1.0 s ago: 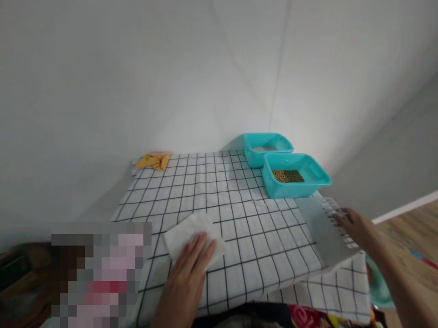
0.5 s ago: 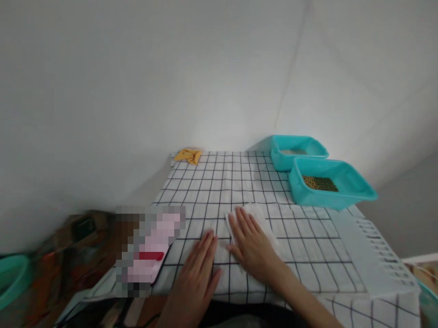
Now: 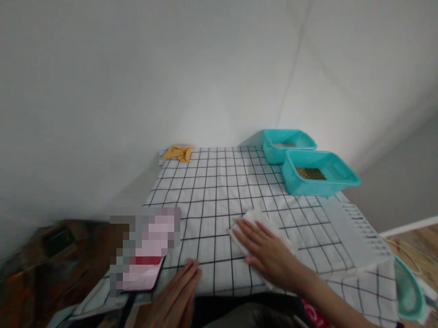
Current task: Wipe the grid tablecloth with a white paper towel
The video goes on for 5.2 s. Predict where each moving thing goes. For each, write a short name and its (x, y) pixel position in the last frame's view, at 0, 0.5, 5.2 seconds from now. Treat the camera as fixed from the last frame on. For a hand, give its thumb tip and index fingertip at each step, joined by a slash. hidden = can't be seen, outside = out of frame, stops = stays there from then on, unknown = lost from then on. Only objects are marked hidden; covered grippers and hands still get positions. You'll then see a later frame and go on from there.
white paper towel: (263, 242) (260, 222) (200, 177)
left hand: (191, 302)/(200, 275) (162, 317)/(175, 295) (154, 274)/(126, 253)
right hand: (246, 258)/(235, 231) (241, 233)/(234, 212) (197, 200)/(188, 186)

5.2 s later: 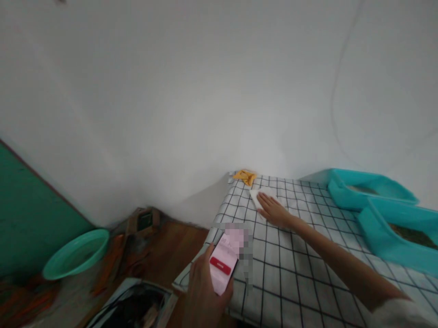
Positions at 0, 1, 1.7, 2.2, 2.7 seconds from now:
white paper towel: (264, 200) (268, 266) (280, 201) (369, 312) (324, 211)
smartphone with pink screen: (225, 259) (228, 253) (223, 244) stops
left hand: (223, 275)/(210, 245) (232, 266)/(209, 237) (228, 256)/(211, 233) unknown
right hand: (259, 221)/(253, 205) (272, 301)/(258, 260) (286, 230)/(285, 218) outside/(347, 284) (311, 218)/(312, 206)

